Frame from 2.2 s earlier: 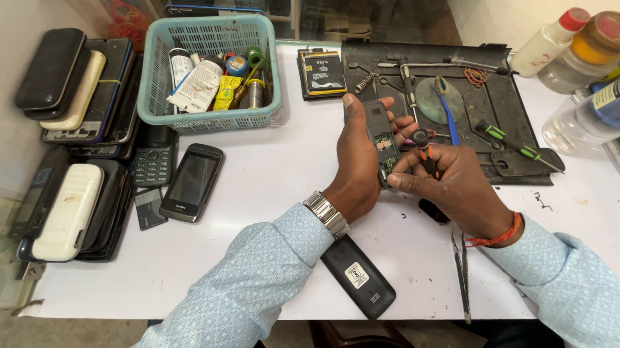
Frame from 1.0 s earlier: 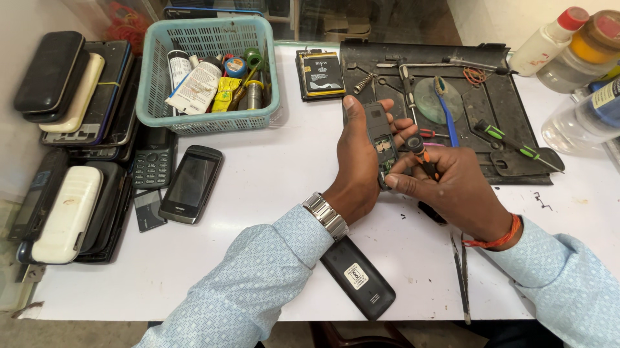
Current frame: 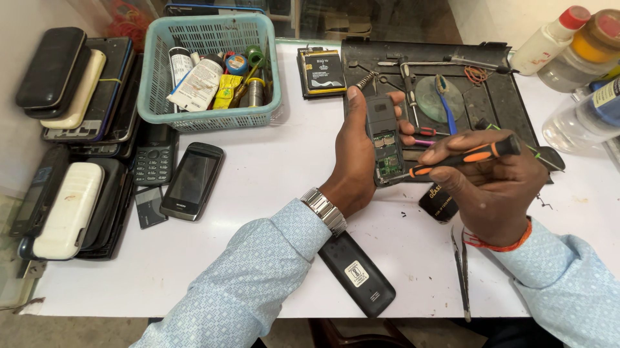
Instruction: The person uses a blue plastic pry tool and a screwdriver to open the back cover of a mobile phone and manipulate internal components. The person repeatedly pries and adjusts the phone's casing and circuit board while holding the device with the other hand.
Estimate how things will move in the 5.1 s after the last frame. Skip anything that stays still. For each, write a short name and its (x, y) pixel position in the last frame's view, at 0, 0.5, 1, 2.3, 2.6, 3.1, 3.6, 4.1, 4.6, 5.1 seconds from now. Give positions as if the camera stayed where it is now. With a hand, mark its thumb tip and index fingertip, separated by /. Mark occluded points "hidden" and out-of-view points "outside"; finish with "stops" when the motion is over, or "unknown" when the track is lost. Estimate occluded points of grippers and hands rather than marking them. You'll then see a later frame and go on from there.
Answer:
opened black mobile phone: (385, 139) (385, 140) (383, 140) (375, 138) (375, 138) (377, 139) (374, 137) (376, 138) (364, 129) (362, 116)
orange and black screwdriver: (451, 162) (451, 166) (443, 172) (439, 176) (436, 180) (440, 172) (431, 185) (437, 187) (430, 177) (419, 168)
left hand: (349, 90)/(403, 100) (351, 92)/(403, 102) (351, 92)/(400, 102) (345, 93)/(389, 100) (344, 93)/(391, 101) (346, 94)/(392, 102) (343, 91)/(388, 98) (346, 93)/(391, 102) (330, 87)/(377, 91) (326, 82)/(375, 73)
right hand: (435, 170)/(453, 146) (430, 176)/(450, 153) (421, 181)/(435, 157) (417, 177)/(427, 171) (414, 183)/(418, 180) (409, 174)/(425, 171) (405, 191)/(410, 176) (400, 199)/(418, 184) (413, 178)/(416, 169) (410, 174)/(417, 162)

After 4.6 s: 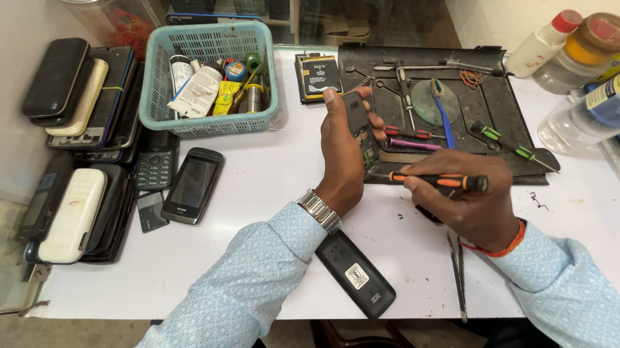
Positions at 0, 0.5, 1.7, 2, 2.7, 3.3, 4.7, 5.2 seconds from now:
opened black mobile phone: (361, 132) (359, 120) (351, 116) (351, 115) (356, 116) (352, 115) (337, 118) (345, 120)
orange and black screwdriver: (426, 180) (415, 171) (395, 173) (397, 175) (397, 173) (396, 178) (417, 174) (415, 198)
left hand: (327, 92)/(374, 95) (323, 87)/(371, 78) (320, 87)/(366, 87) (318, 87)/(367, 86) (325, 88)/(374, 87) (320, 88)/(370, 86) (295, 87)/(348, 83) (303, 87)/(356, 88)
right hand: (410, 180)/(412, 172) (406, 177)/(413, 165) (387, 176)/(417, 185) (386, 184)/(409, 181) (384, 175)/(390, 166) (381, 185)/(394, 165) (400, 202)/(403, 190) (401, 222)/(397, 212)

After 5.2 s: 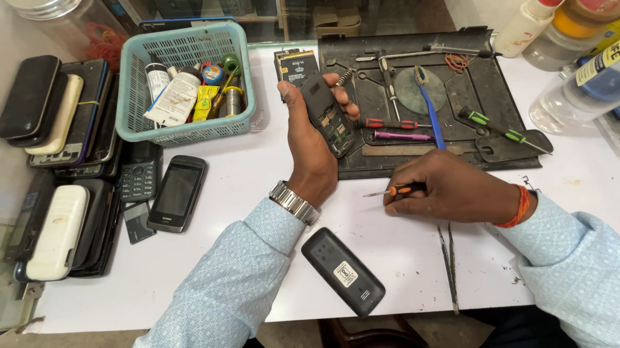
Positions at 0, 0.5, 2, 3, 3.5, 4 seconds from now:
opened black mobile phone: (326, 116) (340, 121) (357, 123) (368, 115) stops
orange and black screwdriver: (404, 190) (404, 187) (404, 150) (404, 153) stops
left hand: (280, 86)/(336, 82) (291, 86)/(357, 87) (335, 102)/(377, 105) (360, 115)/(383, 104) (357, 112)/(380, 105) (353, 112)/(379, 104)
right hand: (391, 215)/(387, 205) (388, 217)/(390, 204) (394, 157)/(396, 141) (395, 157)/(394, 146) (393, 156)/(395, 149) (390, 159)/(393, 151)

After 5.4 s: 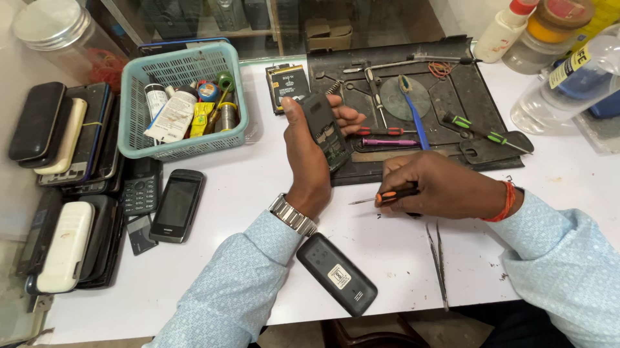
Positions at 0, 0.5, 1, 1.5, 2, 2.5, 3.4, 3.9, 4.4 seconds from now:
opened black mobile phone: (325, 131) (331, 133) (334, 136) (340, 141) (341, 140) (342, 138) (344, 139) (345, 142) (342, 138)
orange and black screwdriver: (392, 195) (386, 205) (394, 162) (398, 149) (392, 152) (391, 149) (385, 152) (391, 150) (386, 156)
left hand: (283, 103)/(339, 102) (284, 101)/(344, 102) (286, 101)/(348, 106) (295, 106)/(356, 114) (295, 104)/(357, 111) (296, 102)/(357, 108) (299, 105)/(361, 111) (301, 104)/(362, 112) (294, 104)/(354, 109)
right hand: (387, 216)/(380, 206) (385, 218)/(376, 211) (379, 179)/(381, 177) (379, 165)/(378, 167) (373, 167)/(370, 166) (373, 162)/(374, 166) (372, 164)/(366, 160) (373, 162)/(372, 163) (372, 165)/(378, 157)

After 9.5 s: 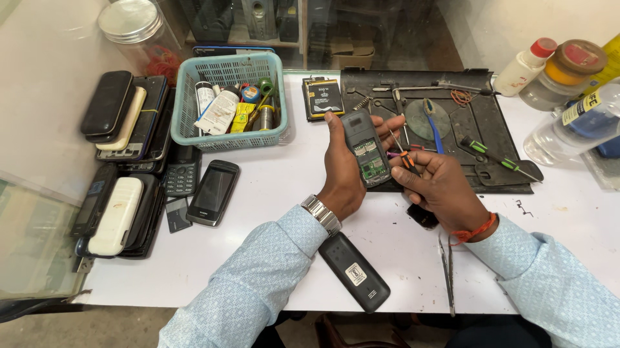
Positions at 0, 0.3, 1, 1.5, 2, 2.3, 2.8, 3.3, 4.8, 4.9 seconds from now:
opened black mobile phone: (366, 148) (367, 148) (364, 145) (347, 135) (348, 136) (348, 137) (351, 138) (357, 140) stops
orange and black screwdriver: (409, 161) (408, 162) (415, 156) (408, 169) (409, 169) (408, 170) (406, 173) (402, 175) (397, 177) (397, 177)
left hand: (327, 116)/(378, 123) (328, 113)/(381, 123) (325, 111)/(377, 121) (306, 104)/(358, 111) (306, 105)/(359, 111) (307, 105)/(360, 111) (314, 107)/(367, 115) (326, 110)/(375, 118) stops
right hand: (395, 171)/(390, 169) (395, 172)/(388, 169) (411, 156)/(402, 154) (397, 176)/(402, 161) (399, 176)/(403, 162) (399, 176)/(404, 162) (398, 176)/(404, 168) (395, 177)/(400, 171) (392, 178)/(390, 168) (389, 186)/(399, 170)

